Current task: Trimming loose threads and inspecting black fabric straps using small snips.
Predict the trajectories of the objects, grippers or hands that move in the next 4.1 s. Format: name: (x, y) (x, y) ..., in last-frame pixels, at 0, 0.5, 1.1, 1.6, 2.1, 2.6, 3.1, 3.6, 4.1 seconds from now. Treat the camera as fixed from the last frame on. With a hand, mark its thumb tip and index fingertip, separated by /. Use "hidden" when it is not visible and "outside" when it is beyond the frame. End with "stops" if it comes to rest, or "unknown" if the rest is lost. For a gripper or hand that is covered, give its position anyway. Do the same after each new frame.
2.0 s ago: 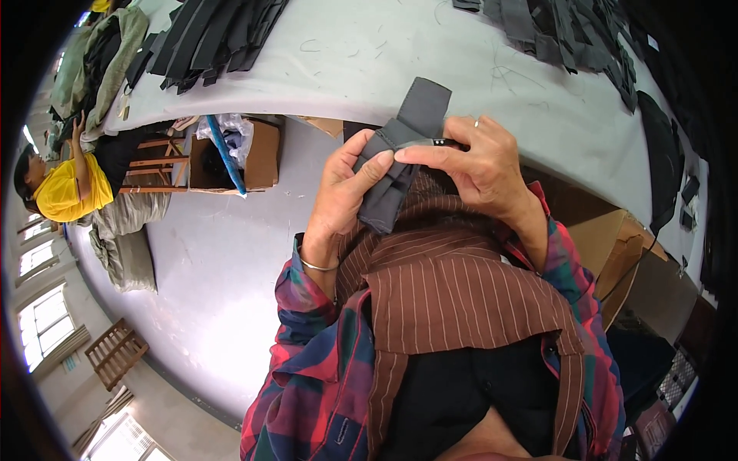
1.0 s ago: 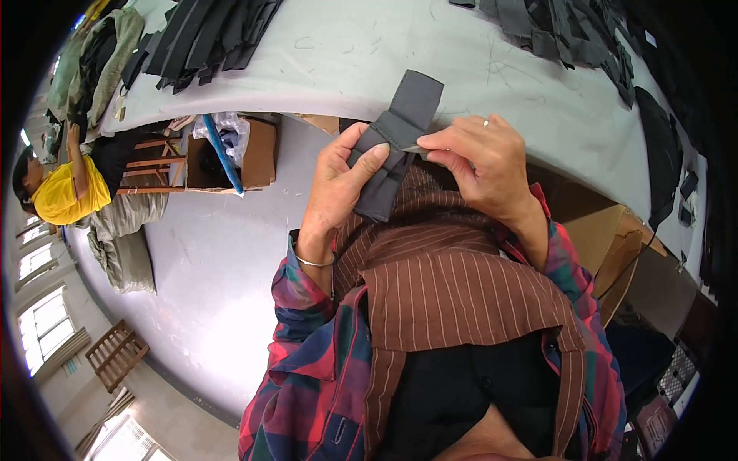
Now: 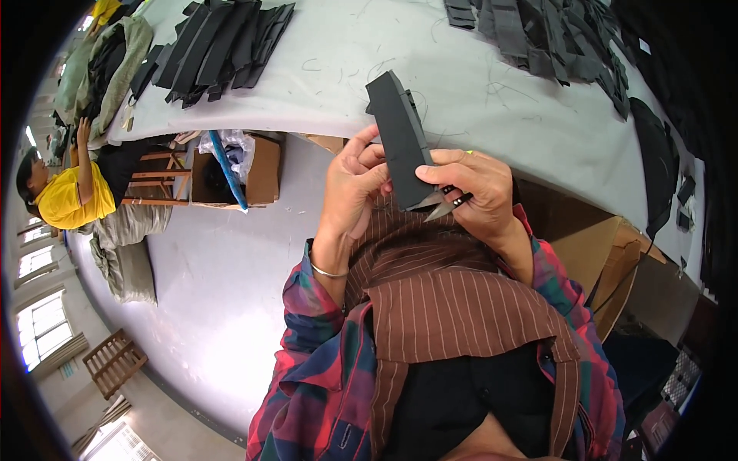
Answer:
black fabric strap: (400, 138) (397, 124) (388, 134) (398, 140) (401, 144) (403, 147) (374, 168) (390, 152) (388, 137)
small thread snips with neon cord: (447, 201) (448, 175) (445, 166) (429, 111) (425, 121) (407, 125) (449, 144) (443, 158) (451, 148)
left hand: (396, 165)/(385, 127) (396, 162)/(390, 131) (383, 137)/(365, 118) (400, 147)/(373, 111) (402, 152)/(376, 110) (408, 156)/(387, 118) (369, 131)/(346, 110) (384, 140)/(369, 122) (392, 155)/(378, 122)
right hand: (440, 185)/(425, 172) (425, 179)/(420, 164) (430, 174)/(428, 152) (427, 118)/(428, 106) (424, 124)/(428, 112) (413, 130)/(418, 123) (438, 151)/(438, 135) (423, 168)/(430, 142) (441, 149)/(444, 135)

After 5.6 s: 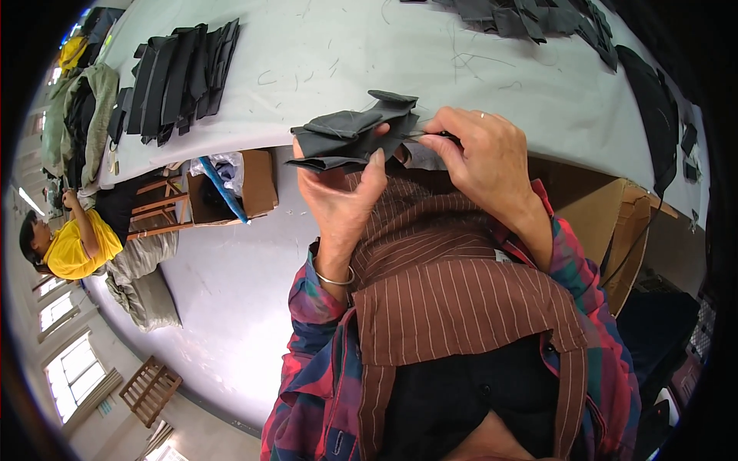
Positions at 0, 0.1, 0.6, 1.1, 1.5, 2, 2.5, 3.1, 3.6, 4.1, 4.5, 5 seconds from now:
small thread snips with neon cord: (434, 136) (434, 136) (433, 135) (418, 133) (411, 136) (410, 136) hidden hidden hidden hidden hidden hidden
right hand: (431, 139)/(442, 133) (432, 139)/(444, 136) (431, 137)/(443, 134) (428, 138)/(434, 132) (422, 139)/(429, 137) (423, 135)/(427, 131) (418, 135)/(426, 133) stops

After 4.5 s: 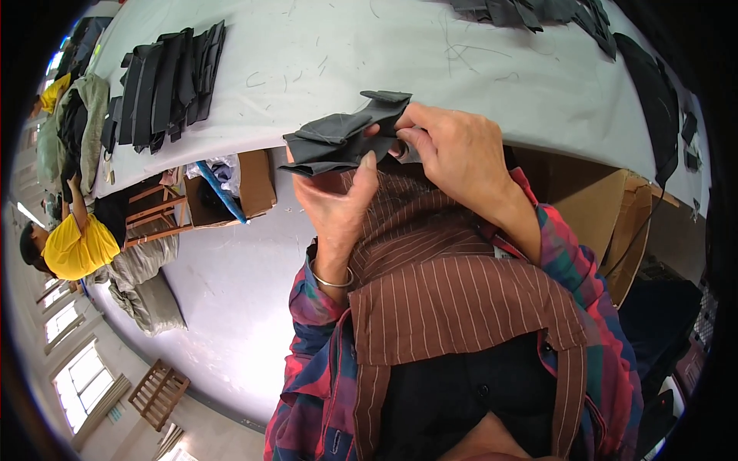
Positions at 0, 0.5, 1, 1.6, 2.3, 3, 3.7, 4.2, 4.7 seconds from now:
black fabric strap: (346, 134) (342, 135) (343, 137) (343, 140) (352, 171) (386, 208) (369, 198) (372, 168) (378, 151)
small thread snips with neon cord: hidden hidden hidden hidden (436, 126) (359, 109) (437, 153) (419, 133) (422, 122)
right hand: (411, 130)/(413, 128) (397, 133)/(400, 125) (392, 136)/(400, 130) (392, 138)/(402, 134) (441, 130)/(431, 122) (379, 109)/(368, 95) (436, 157)/(422, 138) (417, 136)/(414, 126) (419, 120)/(423, 120)

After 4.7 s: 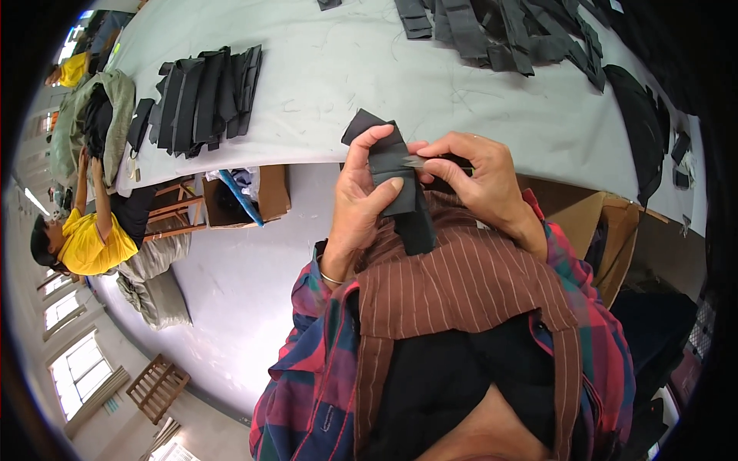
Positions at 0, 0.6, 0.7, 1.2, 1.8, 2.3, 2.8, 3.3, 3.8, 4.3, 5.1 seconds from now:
black fabric strap: (397, 182) (396, 179) (395, 179) (395, 181) (403, 170) (407, 148) (413, 142) (410, 147) (423, 176) stops
small thread snips with neon cord: (429, 163) (411, 167) (411, 166) (406, 167) (420, 131) (440, 104) (447, 99) (441, 103) (437, 122) (445, 128) (425, 153)
left hand: (402, 184)/(393, 131) (400, 185)/(387, 118) (400, 186)/(389, 118) (405, 190)/(394, 121) (412, 186)/(379, 107) (398, 147)/(407, 134) (400, 142)/(417, 149) (396, 156)/(385, 140) (421, 184)/(410, 179) (411, 178)/(412, 173) (410, 177)/(413, 172)
right hand: (427, 162)/(430, 161) (411, 167)/(413, 164) (411, 167)/(413, 164) (408, 167)/(410, 160) (408, 149)/(405, 125) (412, 117)/(416, 111) (421, 107)/(425, 105) (417, 116)/(427, 119) (425, 149)/(418, 149) (436, 139)/(430, 116) (443, 153)/(435, 144)

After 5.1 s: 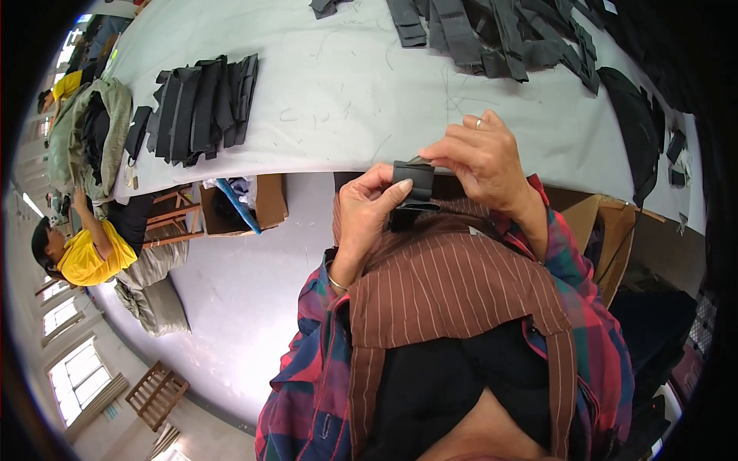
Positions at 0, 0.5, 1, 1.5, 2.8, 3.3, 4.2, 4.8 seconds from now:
black fabric strap: (415, 184) (403, 157) (403, 176) (400, 186) (377, 177) (373, 186) (369, 195) (367, 198)
small thread snips with neon cord: (422, 160) (434, 119) (416, 128) (414, 134) (428, 111) (423, 122) (422, 143) (420, 149)
left hand: (407, 184)/(410, 179) (391, 152)/(394, 143) (390, 147)/(399, 138) (391, 152)/(401, 146) (358, 138)/(367, 121) (358, 147)/(370, 130) (357, 154)/(369, 135) (360, 157)/(374, 144)
right hand: (439, 160)/(431, 151) (425, 130)/(408, 118) (403, 140)/(405, 131) (425, 138)/(417, 121) (431, 125)/(431, 103) (426, 137)/(420, 114) (433, 149)/(434, 135) (431, 155)/(430, 139)

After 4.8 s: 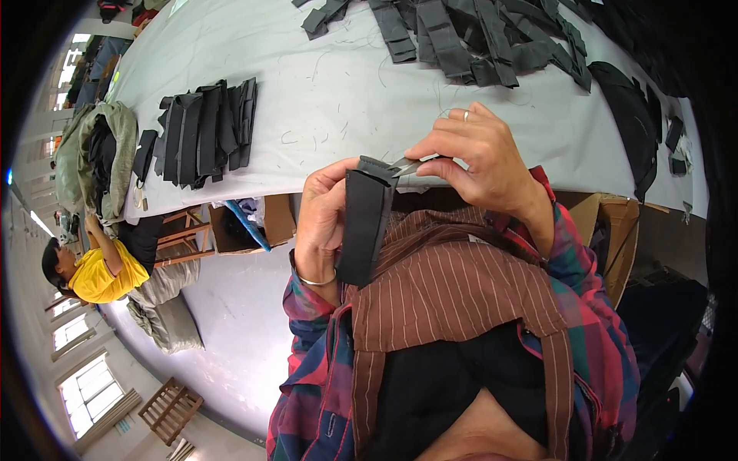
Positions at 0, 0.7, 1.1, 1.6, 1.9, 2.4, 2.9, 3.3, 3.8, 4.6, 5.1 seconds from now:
black fabric strap: (367, 216) (369, 217) (367, 219) (379, 128) (393, 154) (397, 159) (400, 161) (401, 162) (391, 158) (395, 164) (398, 155)
small thread snips with neon cord: (413, 166) (418, 179) (414, 176) (443, 134) (438, 161) (430, 165) (417, 177) (424, 173) (442, 169) (427, 152) (427, 206)
left hand: (357, 176)/(370, 163) (361, 178)/(373, 166) (363, 180)/(376, 169) (374, 173)/(382, 155) (385, 176)/(387, 162) (390, 180)/(389, 176) (392, 185)/(387, 179) (393, 186)/(386, 181) (385, 186)/(378, 182) (391, 190)/(387, 187) (394, 179)/(393, 166)
right hand: (424, 171)/(421, 156) (427, 181)/(427, 163) (433, 177)/(432, 165) (443, 144)/(433, 129) (431, 170)/(428, 159) (432, 167)/(432, 159) (426, 181)/(427, 171) (430, 177)/(427, 171) (443, 175)/(441, 164) (411, 169)/(409, 158) (437, 197)/(421, 193)

